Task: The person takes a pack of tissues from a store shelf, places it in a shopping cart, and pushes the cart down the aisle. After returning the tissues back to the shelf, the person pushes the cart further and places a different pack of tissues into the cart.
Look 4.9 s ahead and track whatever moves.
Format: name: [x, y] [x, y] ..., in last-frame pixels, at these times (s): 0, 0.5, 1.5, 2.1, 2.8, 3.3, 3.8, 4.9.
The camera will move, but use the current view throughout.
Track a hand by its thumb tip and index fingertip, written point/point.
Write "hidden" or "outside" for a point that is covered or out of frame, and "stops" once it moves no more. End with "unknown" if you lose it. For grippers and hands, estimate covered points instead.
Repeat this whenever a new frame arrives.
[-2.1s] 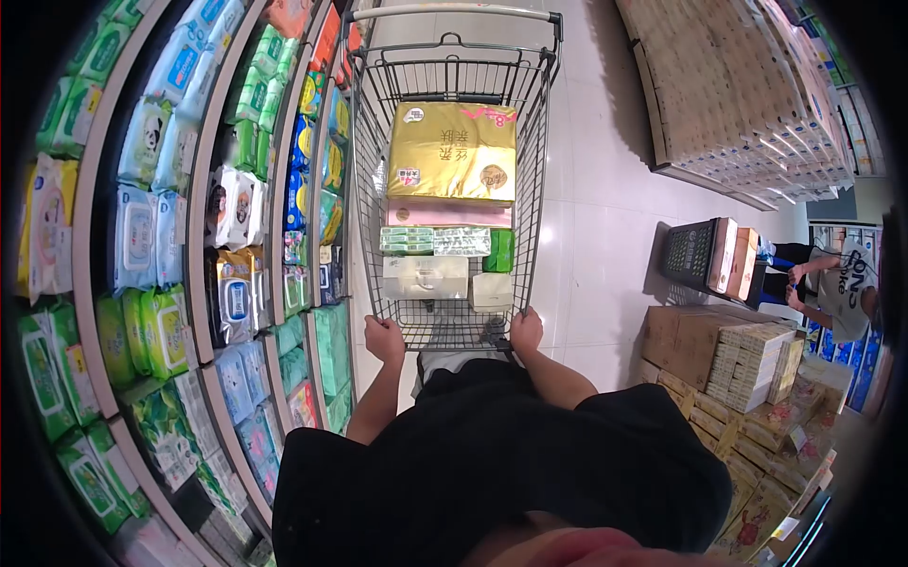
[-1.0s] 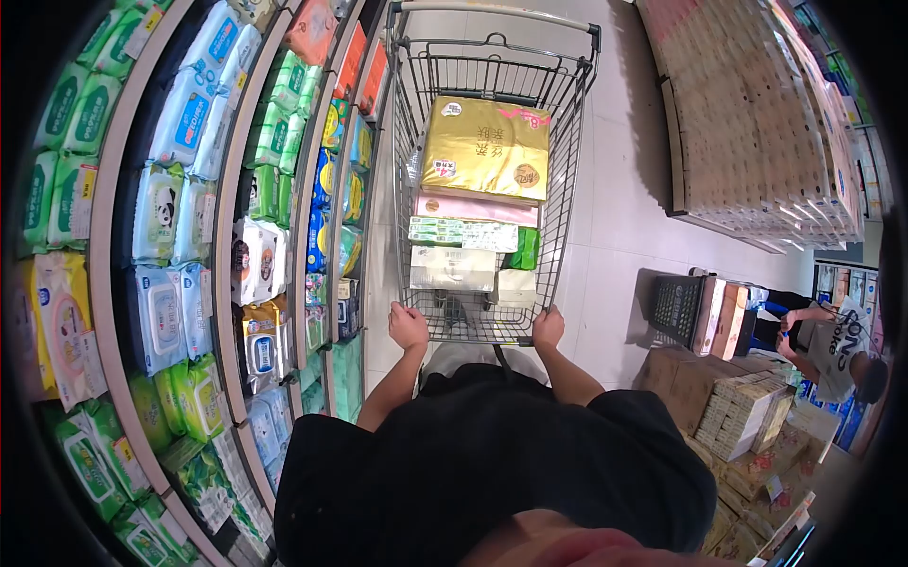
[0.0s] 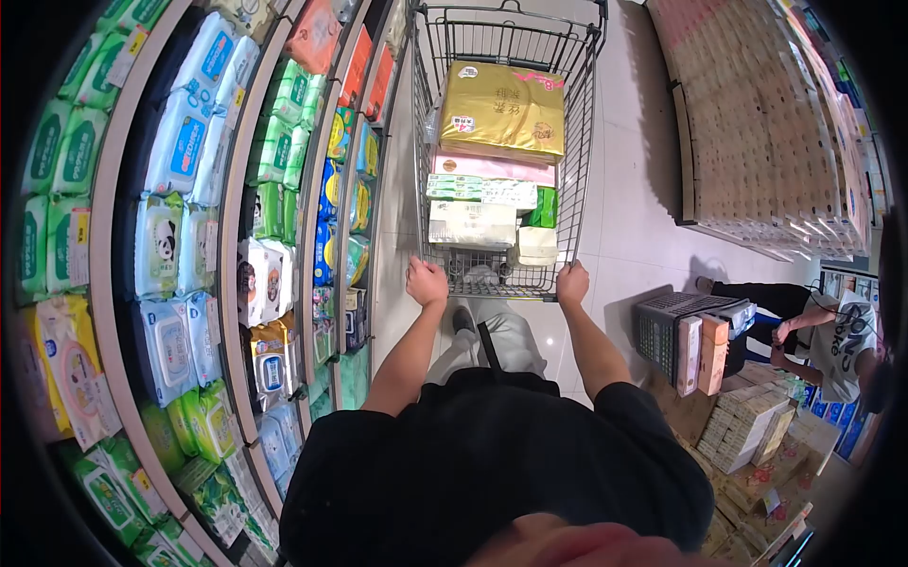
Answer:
wire shopping cart: [499, 149] [501, 78] outside outside outside outside outside outside
left hand: [427, 264]/[421, 265] [430, 190]/[425, 188] [435, 55]/[430, 55] [435, 14]/[431, 14] outside outside outside outside
right hand: [567, 265]/[570, 267] [566, 196]/[569, 200] [557, 63]/[560, 68] [547, 28]/[551, 34] outside outside outside outside

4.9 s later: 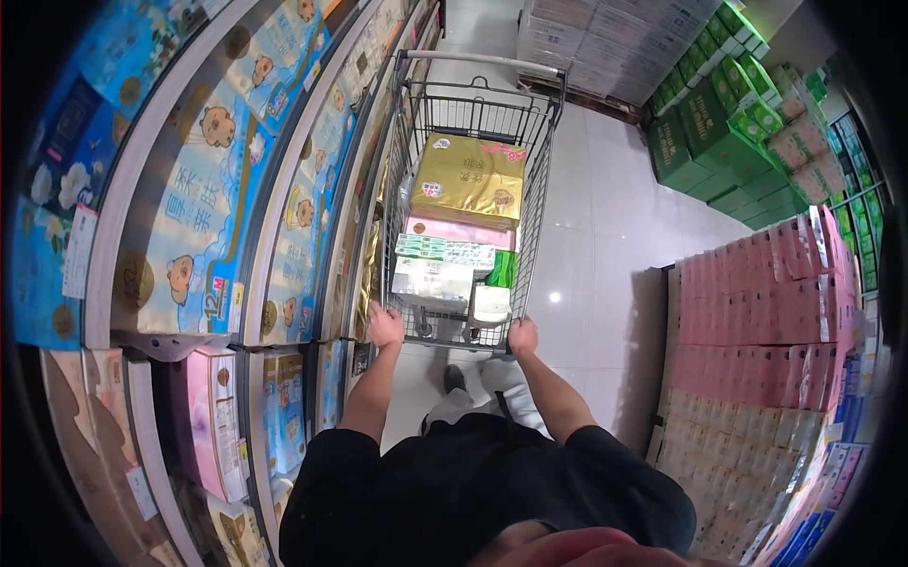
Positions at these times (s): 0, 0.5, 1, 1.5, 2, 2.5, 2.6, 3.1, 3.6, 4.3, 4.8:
wire shopping cart: [464, 210] [475, 146] [485, 109] [493, 83] [492, 67] [486, 85] [503, 64] [503, 64] [479, 62] [456, 87] [456, 87]
left hand: [388, 312]/[379, 309] [467, 266]/[459, 267] [454, 220]/[447, 226] [463, 192]/[456, 197] [468, 188]/[464, 191] [438, 194]/[438, 200] [430, 137]/[429, 146] [469, 30]/[462, 33] [422, 0]/[411, 4] outside outside
right hand: [518, 321]/[520, 322] [502, 250]/[503, 264] [609, 308]/[607, 318] [597, 192]/[594, 199] [611, 139]/[611, 144] [635, 162]/[635, 169] [630, 145]/[630, 151] [596, 61]/[595, 65] [564, 54]/[564, 58] [493, 21]/[492, 25] outside

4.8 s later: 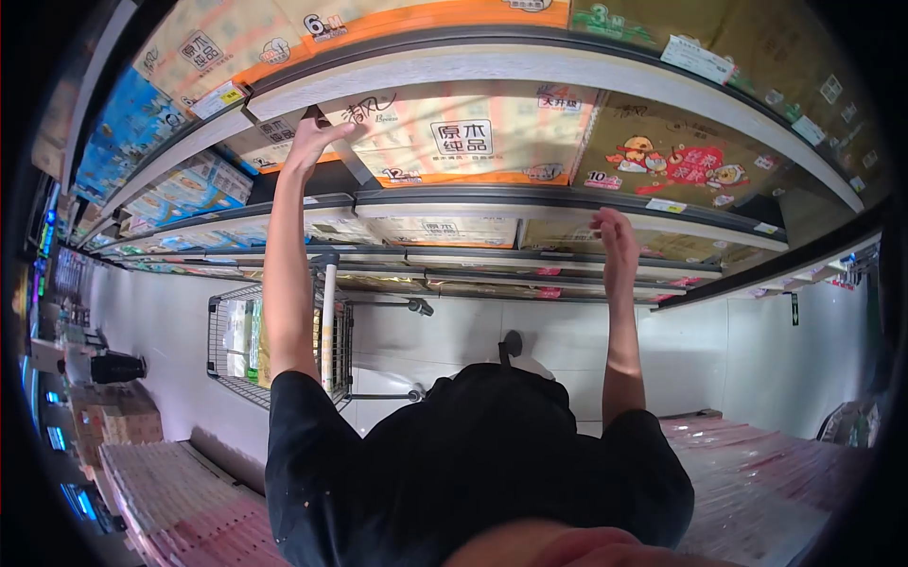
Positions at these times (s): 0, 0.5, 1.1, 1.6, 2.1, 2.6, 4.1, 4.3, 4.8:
cream and orange tissue multipack: [461, 136] [459, 149] [464, 210] [443, 282] [452, 285] [424, 263] [434, 268] [449, 266] [452, 271]
left hand: [351, 124]/[345, 105] [357, 166]/[348, 139] [325, 236]/[307, 182] [312, 264]/[315, 249] [333, 297]/[332, 261] [346, 279]/[327, 226] [313, 249]/[332, 237] [319, 245]/[338, 233] [310, 255]/[341, 243]
right hand: [608, 223]/[602, 211] [589, 158]/[613, 132] [624, 237]/[621, 192] [569, 234]/[541, 228] [566, 246]/[533, 241] unknown

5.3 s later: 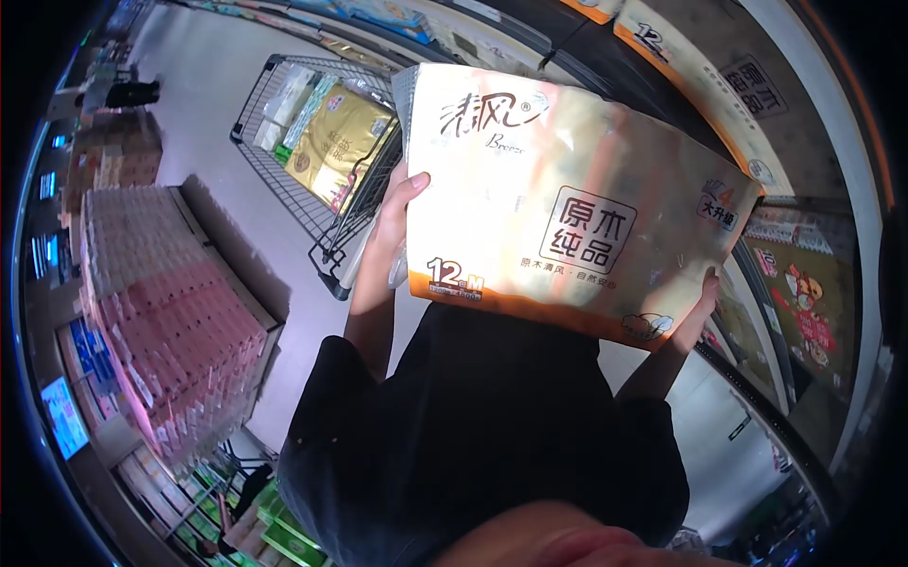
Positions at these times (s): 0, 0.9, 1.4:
cream and orange tissue multipack: [570, 213] [329, 199] [305, 135]
left hand: [422, 176]/[445, 146] [250, 255]/[265, 238] [261, 186]/[274, 180]
right hand: [727, 252]/[703, 213] [426, 98]/[425, 100] [328, 67]/[331, 70]

